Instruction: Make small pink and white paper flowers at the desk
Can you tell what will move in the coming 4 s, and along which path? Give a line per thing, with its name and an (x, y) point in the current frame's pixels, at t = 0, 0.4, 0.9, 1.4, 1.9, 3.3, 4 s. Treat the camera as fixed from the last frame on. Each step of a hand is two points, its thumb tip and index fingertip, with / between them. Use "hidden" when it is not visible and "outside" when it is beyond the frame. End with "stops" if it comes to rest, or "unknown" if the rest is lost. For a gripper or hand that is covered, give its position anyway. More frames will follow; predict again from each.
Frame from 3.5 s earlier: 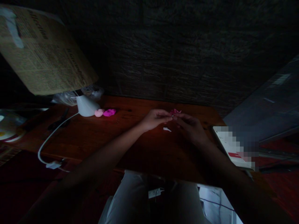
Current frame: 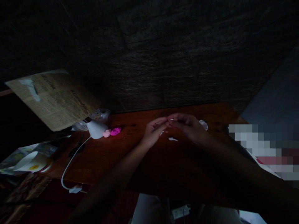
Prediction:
left hand: (170, 123)/(170, 119) (168, 121)/(170, 119) (167, 119)/(168, 120) (170, 121)/(171, 123) (172, 124)/(171, 121) (172, 122)/(171, 126) (172, 122)/(171, 127)

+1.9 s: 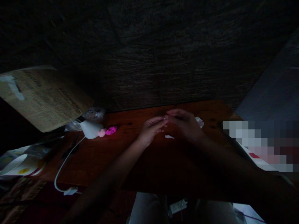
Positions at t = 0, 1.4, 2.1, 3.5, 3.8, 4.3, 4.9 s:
left hand: (168, 121)/(167, 118) (167, 119)/(167, 123) (167, 120)/(167, 125) (164, 117)/(165, 125) (163, 117)/(164, 127) (168, 124)/(168, 131) (172, 139)/(174, 139)
right hand: (165, 116)/(167, 114) (166, 117)/(166, 114) (165, 118)/(165, 114) (164, 116)/(163, 118) (163, 119)/(162, 121) (165, 116)/(167, 120) (164, 117)/(165, 117)

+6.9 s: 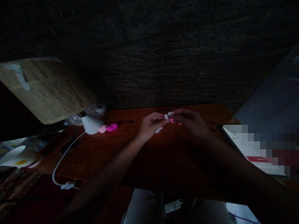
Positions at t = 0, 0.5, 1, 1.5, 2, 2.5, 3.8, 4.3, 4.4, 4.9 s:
left hand: (169, 122)/(165, 118) (169, 122)/(166, 118) (168, 121)/(166, 116) (169, 122)/(165, 115) (169, 122)/(165, 113) (168, 121)/(165, 116) (167, 118)/(165, 115) stops
right hand: (171, 115)/(171, 114) (171, 115)/(171, 114) (169, 116)/(169, 115) (168, 117)/(167, 117) (168, 117)/(168, 116) (167, 118)/(165, 118) (168, 118)/(165, 116) (168, 119)/(165, 118) (168, 118)/(165, 117) (169, 115)/(168, 116)

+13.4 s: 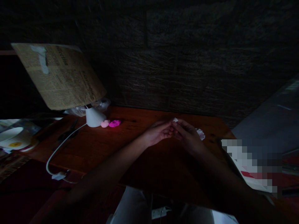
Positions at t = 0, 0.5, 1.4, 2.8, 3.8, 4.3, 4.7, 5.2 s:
small white paper petal: (176, 120) (177, 121) (177, 120) (215, 105) (180, 122) hidden hidden hidden
small white paper petal: (175, 120) (177, 121) (177, 120) (215, 105) (180, 122) hidden hidden hidden
pale pink and white paper flower: (200, 134) (200, 134) (200, 134) (202, 135) (173, 126) stops
left hand: (173, 121)/(173, 125) (173, 121)/(173, 125) (172, 118)/(174, 125) (201, 142)/(196, 128) (176, 132)/(172, 121) stops
right hand: (173, 124)/(172, 124) (174, 123)/(172, 122) (176, 122)/(175, 121) (216, 106)/(215, 103) (178, 125)/(178, 123) stops

